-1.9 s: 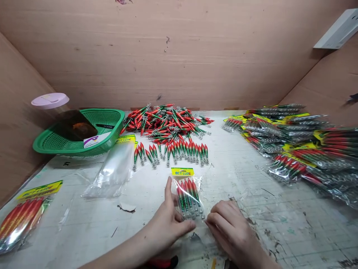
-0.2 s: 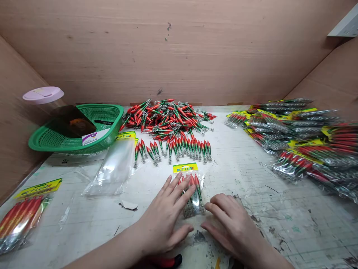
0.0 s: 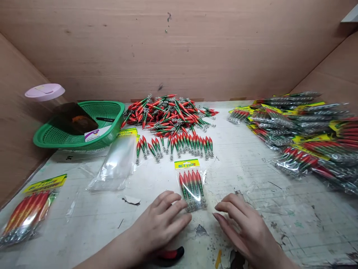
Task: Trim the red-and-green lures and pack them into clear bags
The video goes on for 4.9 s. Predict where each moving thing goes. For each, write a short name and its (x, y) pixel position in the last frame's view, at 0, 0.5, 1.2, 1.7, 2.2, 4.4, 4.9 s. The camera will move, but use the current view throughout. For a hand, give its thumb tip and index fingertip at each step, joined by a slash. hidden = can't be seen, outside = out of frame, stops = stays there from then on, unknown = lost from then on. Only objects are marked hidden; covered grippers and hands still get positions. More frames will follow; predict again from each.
clear bag of five lures with yellow header: (191, 187) (190, 186) (190, 187) (190, 186) (194, 186) (307, 112) hidden
left hand: (180, 221)/(192, 218) (187, 225)/(188, 228) (183, 218)/(188, 228) (185, 215)/(187, 220) (181, 213)/(182, 222) unknown
right hand: (221, 214)/(216, 216) (192, 227)/(190, 229) (208, 219)/(215, 225) (225, 224)/(209, 211) (216, 219)/(211, 223) (283, 113)/(289, 108) unknown

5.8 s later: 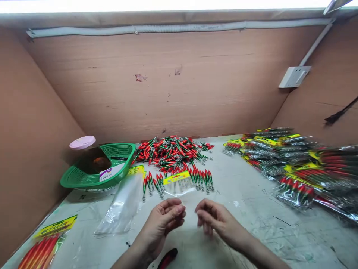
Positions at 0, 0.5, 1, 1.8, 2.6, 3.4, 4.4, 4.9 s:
clear bag with yellow header: (180, 188) (169, 197) (167, 199) (168, 193) (168, 207) (171, 209) stops
red-and-green lure: (211, 180) (214, 180) (186, 225) (165, 201) (164, 204) (165, 207) (166, 211) (167, 211)
red-and-green lure: (207, 179) (207, 179) (207, 179) (207, 179) (207, 179) (194, 231) (171, 209) (172, 208)
red-and-green lure: hidden (204, 181) (204, 181) (204, 181) (204, 181) (204, 181) (204, 181) (214, 182)
left hand: (183, 207)/(178, 202) (169, 196)/(167, 191) (169, 196)/(168, 196) (173, 199)/(182, 198) (165, 194)/(172, 192) (166, 194)/(176, 191) (170, 195)/(179, 193) (172, 196)/(180, 193)
right hand: (200, 206)/(200, 212) (218, 190)/(216, 189) (198, 239)/(190, 243) (184, 227)/(175, 211) (209, 184)/(209, 182) (218, 260)/(217, 244) (209, 189)/(207, 186) (216, 190)/(215, 188)

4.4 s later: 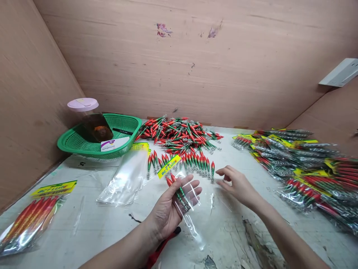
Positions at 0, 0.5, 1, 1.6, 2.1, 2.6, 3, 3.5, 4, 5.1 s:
red-and-green lure: (213, 170) (224, 172) (211, 179) (189, 190) (185, 188) (186, 190) (185, 189) (185, 190) (184, 191) (182, 190)
red-and-green lure: (208, 167) (208, 167) (208, 167) (208, 167) (213, 167) (209, 208) (192, 188) (192, 187) (192, 188) (187, 188)
left hand: (182, 178)/(191, 177) (184, 179)/(192, 178) (185, 181)/(194, 180) (186, 182)/(196, 183) (185, 181)/(192, 180) (186, 183)/(192, 181) (186, 183)/(192, 181) (188, 185)/(192, 183) (190, 188)/(193, 186) (186, 183)/(189, 181)
right hand: (219, 178)/(218, 175) (225, 180)/(225, 177) unknown

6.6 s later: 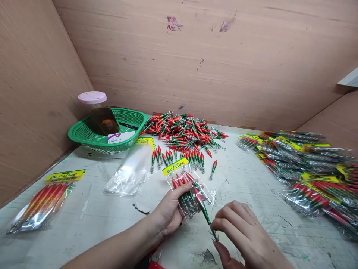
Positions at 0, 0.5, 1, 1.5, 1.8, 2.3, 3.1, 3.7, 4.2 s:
clear bag with yellow header: (187, 191) (187, 191) (189, 192) (190, 192) (191, 192) (192, 194) (195, 198) stops
red-and-green lure: (179, 194) (179, 193) (179, 193) (182, 194) (182, 194) (184, 197) stops
red-and-green lure: (183, 192) (184, 191) (184, 192) (186, 192) (187, 193) (188, 195) (191, 199) stops
red-and-green lure: (188, 190) (188, 189) (188, 190) (190, 190) (191, 191) (193, 193) (195, 197) stops
red-and-green lure: (193, 187) (193, 186) (193, 188) (194, 189) (195, 190) (197, 191) stops
red-and-green lure: (204, 209) (202, 202) (199, 189) (200, 189) (202, 189) (202, 189) (204, 194) stops
left hand: (192, 183)/(196, 181) (193, 182)/(197, 181) (193, 182)/(198, 183) (196, 188)/(200, 187) (196, 191)/(201, 191) (198, 196)/(200, 191) (205, 202)/(202, 194) (206, 201)/(203, 193) (208, 200)/(203, 193)
right hand: (223, 234)/(214, 234) (218, 224)/(211, 218) (214, 208)/(212, 210) (212, 207)/(208, 208) (216, 208)/(212, 213) (214, 212)/(212, 219) (218, 218)/(218, 229) (221, 217)/(217, 218) (217, 217)/(213, 217)

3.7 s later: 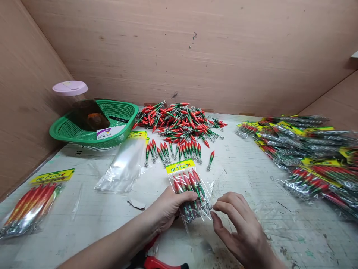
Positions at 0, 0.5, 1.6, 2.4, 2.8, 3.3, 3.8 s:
clear bag with yellow header: (189, 191) (187, 192) (198, 194) (207, 202) (205, 199) (205, 200) (205, 203)
red-and-green lure: (180, 194) (178, 195) (190, 192) (197, 202) (195, 197) stops
red-and-green lure: (185, 193) (183, 193) (194, 192) (202, 203) (200, 198) stops
red-and-green lure: (190, 191) (188, 191) (198, 192) (207, 204) (205, 200) stops
red-and-green lure: (194, 188) (192, 188) (203, 192) (212, 205) (210, 201) (209, 199) (209, 202)
red-and-green lure: (200, 187) (198, 187) (208, 192) (217, 207) (215, 202) (214, 200) (214, 203)
left hand: (201, 195)/(199, 186) (203, 195)/(198, 186) (207, 232)/(192, 184) (201, 236)/(181, 186) (179, 214)/(191, 198) (191, 224)/(193, 234) (190, 214)/(189, 224)
right hand: (218, 211)/(213, 212) (213, 211)/(208, 212) (215, 213)/(212, 219) (260, 234)/(260, 239) (272, 237)/(263, 218) (231, 242)/(219, 241) (222, 221)/(220, 232)

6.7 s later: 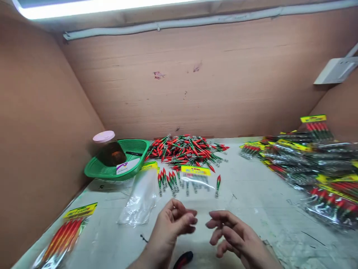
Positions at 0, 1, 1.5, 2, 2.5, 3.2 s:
clear bag with yellow header: (195, 187) (185, 198) (188, 198) (185, 203) (179, 202) (178, 200)
red-and-green lure: (218, 185) (201, 219) (194, 210) (188, 207) (176, 197) (174, 197)
red-and-green lure: hidden (202, 178) (202, 178) (202, 178) (202, 178) (215, 216)
left hand: (191, 210)/(181, 209) (190, 199)/(187, 193) (189, 194)/(197, 195) (191, 199)/(197, 200) (181, 192)/(186, 188) (177, 188)/(186, 184)
right hand: (224, 225)/(215, 220) (216, 245)/(203, 242) (218, 238)/(203, 227) (209, 226)/(199, 216) (215, 197)/(210, 192) (241, 238)/(231, 223)

